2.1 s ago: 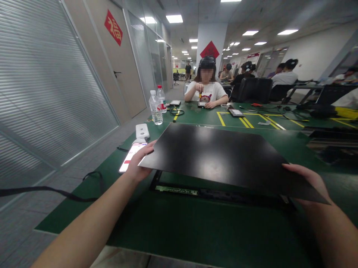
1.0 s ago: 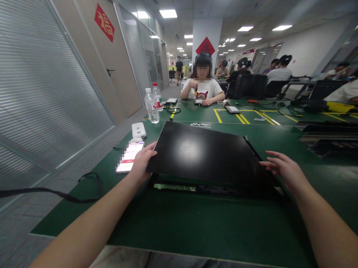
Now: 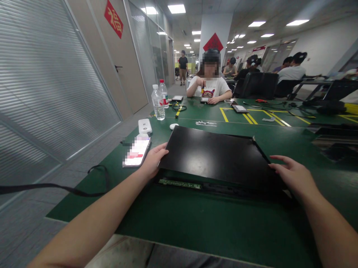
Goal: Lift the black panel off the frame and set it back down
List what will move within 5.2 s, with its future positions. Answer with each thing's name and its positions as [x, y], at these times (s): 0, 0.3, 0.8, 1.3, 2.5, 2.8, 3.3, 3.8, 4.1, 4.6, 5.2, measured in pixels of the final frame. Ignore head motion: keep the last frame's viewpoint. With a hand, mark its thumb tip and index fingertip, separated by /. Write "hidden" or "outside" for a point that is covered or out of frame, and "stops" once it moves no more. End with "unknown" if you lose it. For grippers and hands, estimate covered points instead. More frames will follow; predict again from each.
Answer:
left hand: [171, 152]/[175, 143] [173, 150]/[175, 144] [173, 151]/[174, 146] [173, 151]/[175, 144] [173, 150]/[175, 145] [174, 150]/[175, 145] [172, 149]/[174, 144] [173, 154]/[172, 149] [173, 157]/[172, 152] [174, 158]/[172, 153] [175, 160]/[172, 154]

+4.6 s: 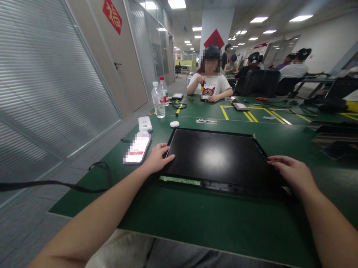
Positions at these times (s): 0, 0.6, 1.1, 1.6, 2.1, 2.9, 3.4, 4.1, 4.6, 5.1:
left hand: [174, 156]/[173, 150] [176, 157]/[173, 151] [176, 157]/[174, 145] [173, 175]/[181, 163] [174, 174]/[182, 167] [177, 164]/[178, 154] [167, 153]/[171, 150] [167, 155]/[173, 151] [165, 153]/[168, 151] [168, 149]/[173, 146]

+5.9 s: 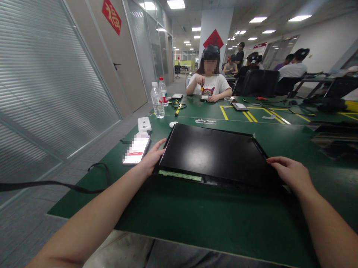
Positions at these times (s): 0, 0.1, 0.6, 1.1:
left hand: [171, 150]/[165, 140] [171, 148]/[168, 141] [167, 142]/[172, 141] [173, 151]/[174, 140]

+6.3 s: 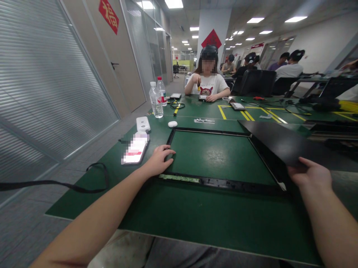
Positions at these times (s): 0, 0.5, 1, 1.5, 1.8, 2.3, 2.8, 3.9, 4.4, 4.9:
black flat panel: [291, 144] [280, 140] [243, 142] [222, 148] [211, 144] [208, 147] [212, 151] stops
left hand: [172, 159]/[175, 155] [172, 159]/[175, 154] [159, 137]/[170, 138] [160, 144]/[168, 133] [157, 142]/[163, 130] [160, 144]/[164, 132] [167, 150]/[169, 138] [168, 152]/[170, 141] [169, 148]/[169, 142] [170, 149]/[169, 142]
right hand: [295, 161]/[304, 156] [297, 156]/[305, 150] [306, 157]/[302, 147] [280, 160]/[278, 152] [269, 162]/[262, 151] [266, 161]/[267, 151] [266, 160]/[267, 153] [266, 159]/[265, 157] stops

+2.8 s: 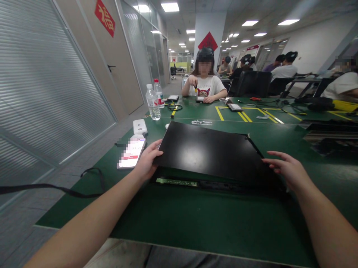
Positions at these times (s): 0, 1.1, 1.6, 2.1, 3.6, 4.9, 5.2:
left hand: [164, 153]/[166, 141] [166, 155]/[167, 143] [167, 151]/[166, 144] [168, 152]/[166, 144] [168, 154]/[166, 146] [169, 161]/[167, 154] [169, 161]/[169, 154]

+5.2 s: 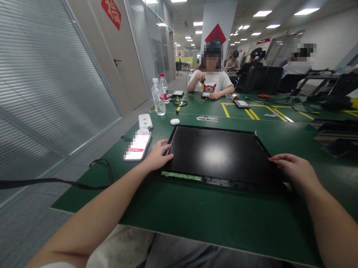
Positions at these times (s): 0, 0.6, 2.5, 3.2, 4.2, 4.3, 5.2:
left hand: [173, 156]/[173, 149] [177, 159]/[176, 150] [169, 150]/[168, 145] [166, 148]/[170, 146] [173, 145]/[167, 138] [173, 146]/[164, 137] [172, 145]/[176, 136]

